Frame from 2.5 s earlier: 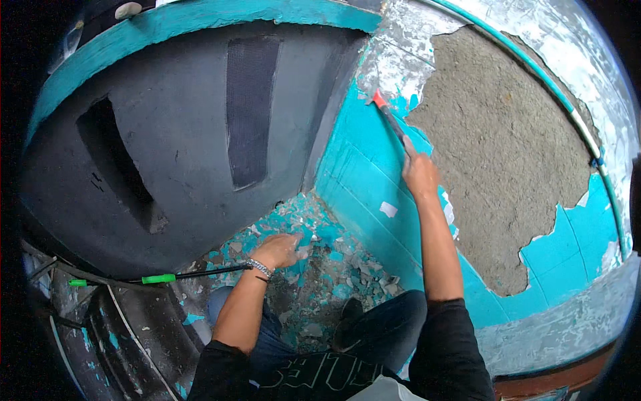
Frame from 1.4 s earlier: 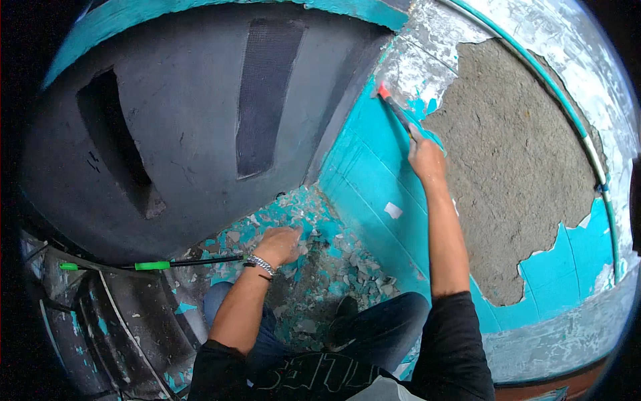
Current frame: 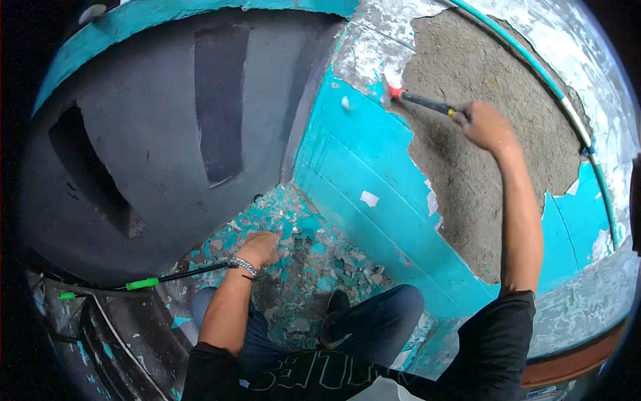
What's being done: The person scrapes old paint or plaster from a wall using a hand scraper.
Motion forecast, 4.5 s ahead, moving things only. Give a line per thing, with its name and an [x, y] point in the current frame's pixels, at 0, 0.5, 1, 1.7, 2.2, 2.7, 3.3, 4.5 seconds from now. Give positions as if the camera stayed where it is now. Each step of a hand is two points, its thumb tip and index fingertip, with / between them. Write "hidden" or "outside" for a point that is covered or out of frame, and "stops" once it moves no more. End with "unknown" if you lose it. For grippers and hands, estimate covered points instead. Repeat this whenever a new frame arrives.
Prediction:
red and black hand scraper: [426, 103] [432, 80] [407, 95] [417, 82] [421, 83] [389, 105] [373, 119] [385, 164]
right hand: [461, 113]/[460, 110] [463, 98]/[463, 93] [445, 107]/[445, 104] [450, 92]/[451, 87] [452, 94]/[455, 91] [420, 117]/[425, 114] [394, 153]/[393, 134] [390, 205]/[395, 191]

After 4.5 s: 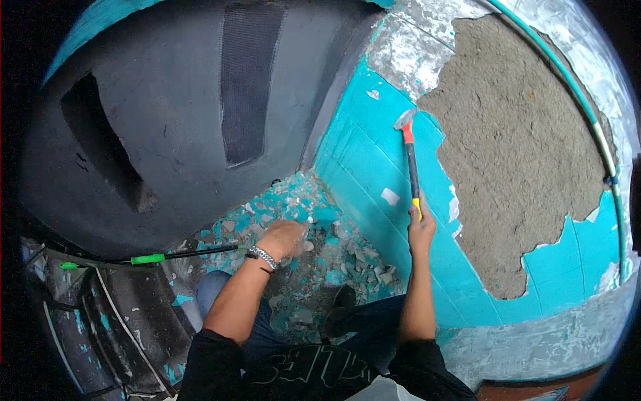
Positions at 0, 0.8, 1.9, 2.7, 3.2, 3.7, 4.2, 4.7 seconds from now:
red and black hand scraper: [412, 163] [374, 130] [377, 114] [408, 186] [375, 138] [392, 167] [419, 176] [428, 165]
right hand: [412, 207]/[419, 192] [381, 160]/[387, 146] [384, 141]/[388, 129] [411, 227]/[416, 212] [385, 171]/[388, 157] [401, 209]/[403, 198] [428, 223]/[437, 206] [431, 204]/[439, 192]

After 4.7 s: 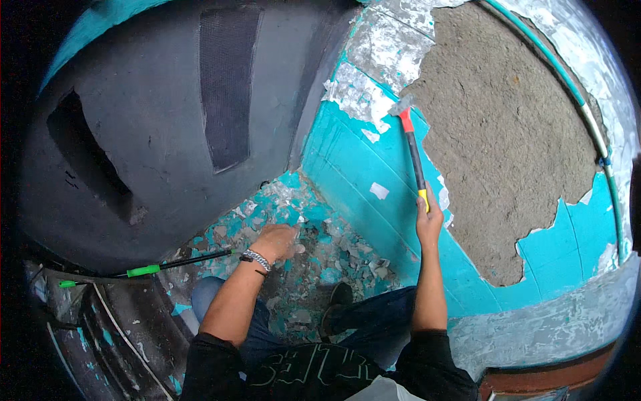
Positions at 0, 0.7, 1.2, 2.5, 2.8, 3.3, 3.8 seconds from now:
red and black hand scraper: [415, 156] [408, 158] [401, 149] [402, 146] [372, 119] [393, 139] [363, 118]
left hand: [300, 249]/[296, 232] [301, 250]/[295, 231] [301, 250]/[293, 233] [297, 250]/[290, 229] [291, 244]/[282, 227] stops
right hand: [420, 196]/[428, 183] [419, 206]/[423, 185] [416, 195]/[418, 174] [418, 187]/[419, 166] [397, 154]/[392, 133] [412, 176]/[413, 155] [389, 146]/[383, 129]

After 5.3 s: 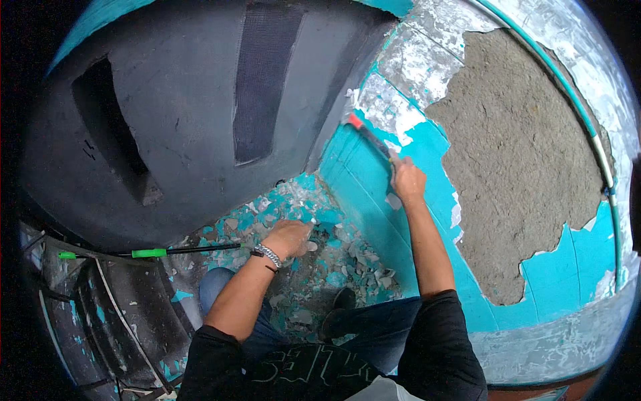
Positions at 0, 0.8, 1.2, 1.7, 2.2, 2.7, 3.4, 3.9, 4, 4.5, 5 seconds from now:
red and black hand scraper: [375, 141] [384, 149] [400, 149] [391, 132] [394, 131] [400, 131] [397, 144] [395, 138] [393, 140] [386, 147] [375, 140]
left hand: [314, 248]/[308, 228] [313, 247]/[310, 226] [320, 250]/[316, 231] [313, 251]/[309, 233] [309, 251]/[304, 231] [304, 248]/[298, 228] [366, 228]/[361, 197] [399, 210]/[392, 180] [400, 212]/[393, 181] [392, 208]/[384, 180] [385, 206]/[374, 178]
right hand: [400, 169]/[392, 153] [406, 175]/[404, 158] [420, 183]/[415, 164] [413, 157]/[410, 147] [418, 149]/[412, 140] [419, 150]/[419, 146] [402, 177]/[400, 171] [401, 173]/[405, 162] [400, 176]/[401, 169] [390, 176]/[391, 167] [380, 178]/[384, 167]

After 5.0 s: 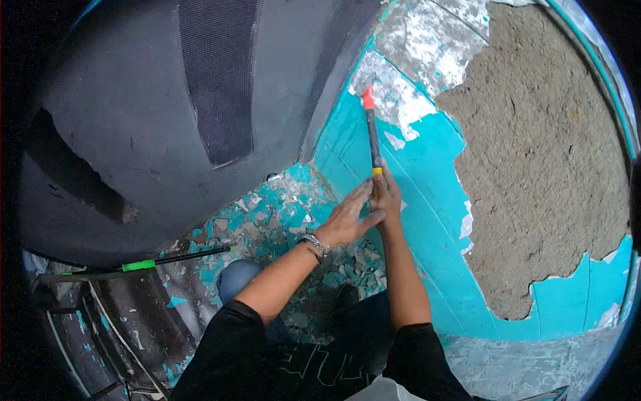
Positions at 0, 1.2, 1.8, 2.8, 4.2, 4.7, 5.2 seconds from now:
red and black hand scraper: [373, 134] [373, 144] [368, 141] [395, 164] [387, 133] [432, 209] [403, 149]
left hand: [382, 220]/[371, 182] [382, 230]/[373, 191] [380, 219]/[368, 185] [400, 245]/[396, 202] [399, 210]/[392, 172] [416, 298]/[422, 252] [418, 238]/[408, 195]
right hand: [378, 181]/[384, 166] [378, 190]/[383, 176] [374, 182]/[378, 168] [401, 204]/[401, 190] [398, 178]/[397, 167] [427, 258]/[427, 245] [412, 201]/[411, 192]

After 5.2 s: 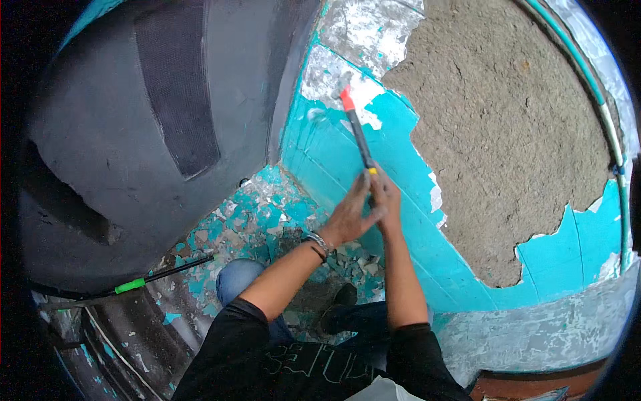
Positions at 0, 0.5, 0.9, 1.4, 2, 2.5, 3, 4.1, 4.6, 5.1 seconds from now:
red and black hand scraper: [359, 133] [384, 184] [359, 125] [375, 189] [365, 158] [368, 161] [377, 172] [377, 154] [378, 156] [385, 166]
left hand: [384, 216]/[368, 175] [383, 261]/[375, 222] [376, 207]/[361, 171] [372, 238]/[362, 210] [372, 169]/[367, 176] [372, 173]/[364, 174] [381, 188]/[372, 187] [385, 165]/[382, 177] [385, 165]/[383, 177] [387, 175]/[375, 170]
right hand: [375, 181]/[374, 173] [389, 230]/[386, 217] [369, 176]/[370, 163] [367, 235]/[372, 222] [362, 205]/[358, 206] [357, 208]/[354, 205] [362, 220]/[362, 214] [373, 207]/[369, 209] [371, 210]/[369, 208] [361, 212]/[361, 203]

